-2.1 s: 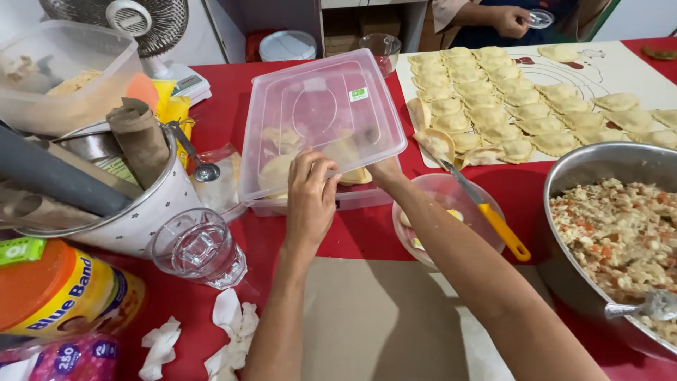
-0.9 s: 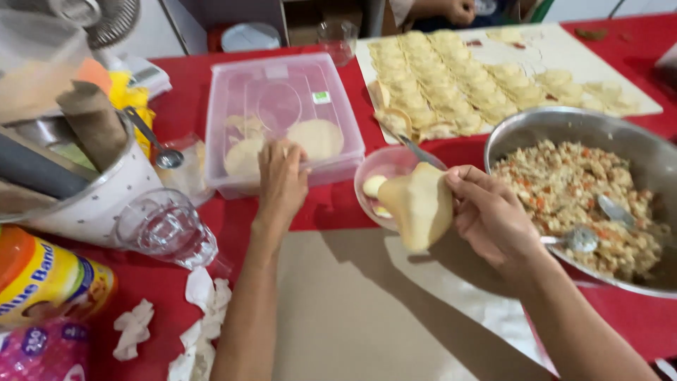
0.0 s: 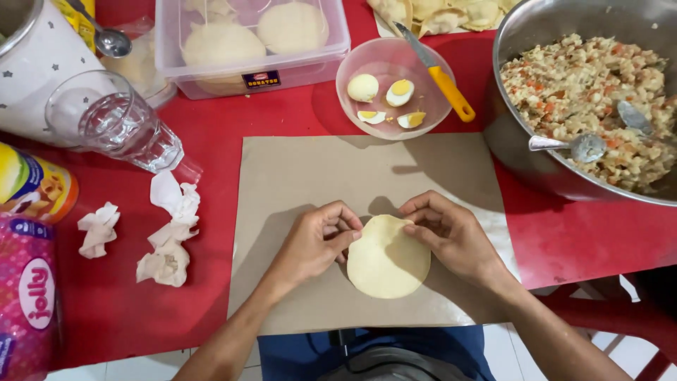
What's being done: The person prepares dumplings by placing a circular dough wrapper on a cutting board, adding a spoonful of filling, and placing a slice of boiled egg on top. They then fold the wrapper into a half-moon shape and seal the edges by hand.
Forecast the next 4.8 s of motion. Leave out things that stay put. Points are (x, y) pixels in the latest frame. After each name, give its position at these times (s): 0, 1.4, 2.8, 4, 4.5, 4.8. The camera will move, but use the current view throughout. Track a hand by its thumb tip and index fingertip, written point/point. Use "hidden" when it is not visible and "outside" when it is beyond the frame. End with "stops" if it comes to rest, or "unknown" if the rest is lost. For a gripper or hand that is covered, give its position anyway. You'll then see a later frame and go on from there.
metal spoon: (571, 146) (559, 148) (538, 104) (560, 107) (550, 99) (573, 96)
metal spoon: (637, 120) (640, 114) (618, 72) (643, 98) (664, 108) (657, 107)
spoonful of vegetable filling: hidden hidden hidden (620, 84) (645, 86) (638, 90)
left hand: (360, 235)/(362, 228) (551, 147)/(528, 156) (518, 89)/(533, 97) (539, 99)/(533, 103) (536, 89)/(531, 97) (561, 86)/(550, 102)
right hand: (407, 231)/(402, 213) outside (671, 59)/(656, 68) outside outside outside

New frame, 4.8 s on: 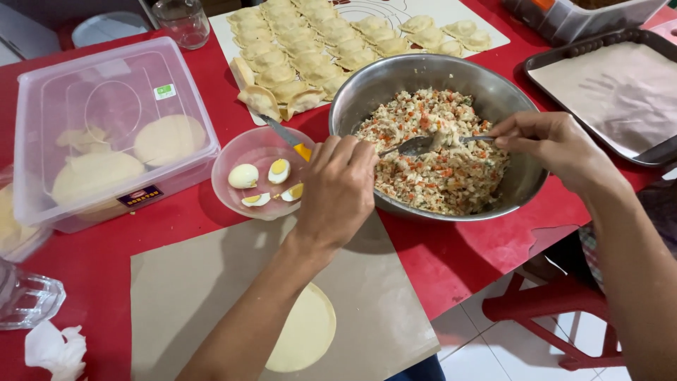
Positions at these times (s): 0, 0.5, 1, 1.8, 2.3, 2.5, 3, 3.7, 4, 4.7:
metal spoon: (400, 148) (391, 145) (376, 148) (230, 339) (259, 345) (247, 349) (255, 364) (257, 367) (260, 375) (278, 368)
metal spoon: (468, 139) (479, 141) (457, 163) (316, 294) (315, 299) (317, 297) (318, 319) (325, 319) (329, 326) (323, 323)
spoonful of vegetable filling: (444, 132) (453, 131) (428, 159) (275, 325) (279, 322) (279, 321) (281, 327) (280, 327) (280, 330) (274, 331)
left hand: (368, 154)/(365, 168) (350, 155)/(363, 159) (340, 151)/(337, 166) (181, 379)/(196, 378) outside outside outside outside outside outside
right hand: (495, 146)/(489, 140) (503, 143)/(493, 142) (491, 162)/(481, 158) (350, 278)/(339, 289) (354, 293)/(342, 300) (356, 294)/(346, 302) (356, 327)/(344, 327) (383, 323)/(354, 326) stops

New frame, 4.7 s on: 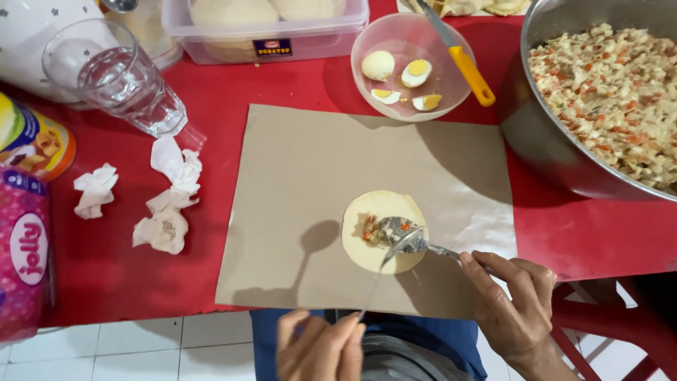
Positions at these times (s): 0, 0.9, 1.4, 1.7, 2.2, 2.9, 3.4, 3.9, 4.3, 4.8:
metal spoon: (383, 265) (369, 254) (370, 248) (373, 258) (367, 258) (343, 232) (343, 226) (359, 244) (366, 244) (368, 240)
metal spoon: (425, 244) (435, 251) (442, 249) (456, 227) (423, 223) (427, 217) (431, 218) (437, 229) (438, 230) (425, 219)
left hand: (358, 320)/(359, 318) (358, 313)/(355, 312) (359, 301)/(359, 301) (338, 296)/(345, 296) (326, 303)/(330, 300) (311, 263)/(316, 268) (309, 264)/(314, 267) (316, 282)/(326, 282) (324, 273)/(334, 271) (332, 268)/(333, 265)
right hand: (492, 265)/(467, 258) (493, 266)/(472, 266) (498, 267)/(483, 263) (516, 240)/(509, 243) (493, 233)/(461, 233) (487, 236)/(469, 224) (488, 243)/(471, 228) (493, 243)/(478, 239) (489, 245)/(478, 238) (474, 230)/(465, 224)

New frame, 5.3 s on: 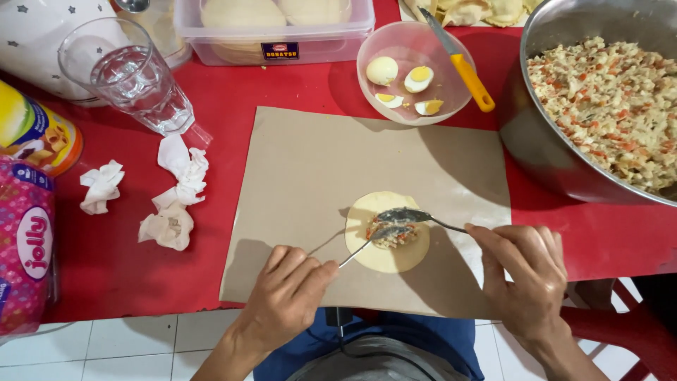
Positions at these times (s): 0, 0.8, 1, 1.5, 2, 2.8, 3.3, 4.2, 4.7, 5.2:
metal spoon: (368, 242) (354, 230) (344, 227) (351, 225) (342, 229) (367, 244) (355, 234) (353, 238) (359, 230) (343, 229)
metal spoon: (431, 219) (442, 239) (446, 240) (455, 230) (441, 228) (439, 226) (545, 166) (519, 74) (597, 128) (587, 136)
left hand: (327, 268)/(332, 270) (317, 263)/(321, 267) (314, 260)/(313, 266) (318, 260)/(317, 264) (313, 266)/(313, 268) (325, 270)/(332, 274) (310, 267)/(319, 266) (317, 263)/(319, 264) (319, 253)/(320, 249) (306, 258)/(309, 254)
right hand: (486, 230)/(472, 231) (515, 253)/(485, 258) (518, 253)/(489, 259) (536, 249)/(499, 251) (503, 247)/(483, 248) (500, 245)/(479, 243) (613, 197)/(594, 183) (541, 50)/(545, 49) (653, 140)/(644, 135) (649, 136)/(623, 142)

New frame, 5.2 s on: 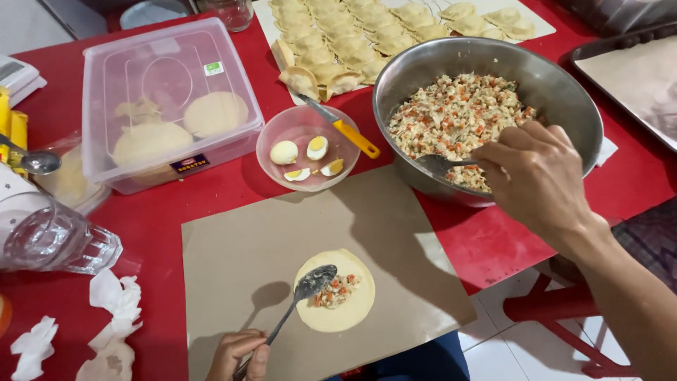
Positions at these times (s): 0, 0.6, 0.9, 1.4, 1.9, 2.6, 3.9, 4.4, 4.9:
metal spoon: (294, 303) (290, 296) (314, 308) (310, 310) (295, 298) (304, 321) (307, 332) (303, 336) (301, 335)
metal spoon: (450, 164) (443, 198) (378, 262) (373, 267) (374, 279) (366, 277) (369, 282) (351, 285) (363, 270)
left hand: (263, 346)/(268, 339) (255, 351)/(260, 347) (272, 354)/(284, 347) (285, 349)/(285, 348) (264, 343)/(271, 340) (267, 366)/(271, 365) (273, 368)/(278, 368) (268, 378)/(273, 373) (264, 379)/(274, 372)
right hand: (490, 152)/(476, 162) (487, 202)/(484, 195) (421, 257)/(414, 259) (415, 263)/(412, 277) (419, 281)/(410, 286) (406, 279)/(398, 282) (409, 277)/(403, 284) (402, 286)/(385, 290) (411, 269)/(399, 279)

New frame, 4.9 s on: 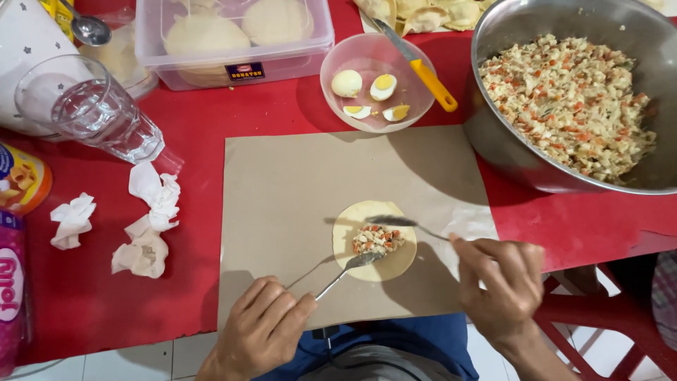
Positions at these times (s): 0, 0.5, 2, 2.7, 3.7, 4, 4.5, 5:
metal spoon: (344, 272) (373, 276) (321, 260) (342, 249) (359, 250) (382, 274) (363, 261) (361, 275)
metal spoon: (415, 224) (430, 226) (427, 258) (435, 255) (430, 268) (421, 256) (446, 261) (413, 245)
left hand: (302, 303)/(310, 300) (340, 308)/(341, 307) (288, 307)/(289, 301) (304, 302)/(301, 294) (348, 312)/(344, 304) (370, 327)/(364, 326) (348, 310)/(344, 307) (332, 314)/(335, 313)
right hand: (469, 235)/(455, 242) (483, 253)/(464, 245) (466, 295)/(456, 275) (478, 282)/(464, 272) (471, 293)/(455, 284) (457, 282)/(440, 276) (489, 287)/(476, 270) (465, 253)/(466, 256)

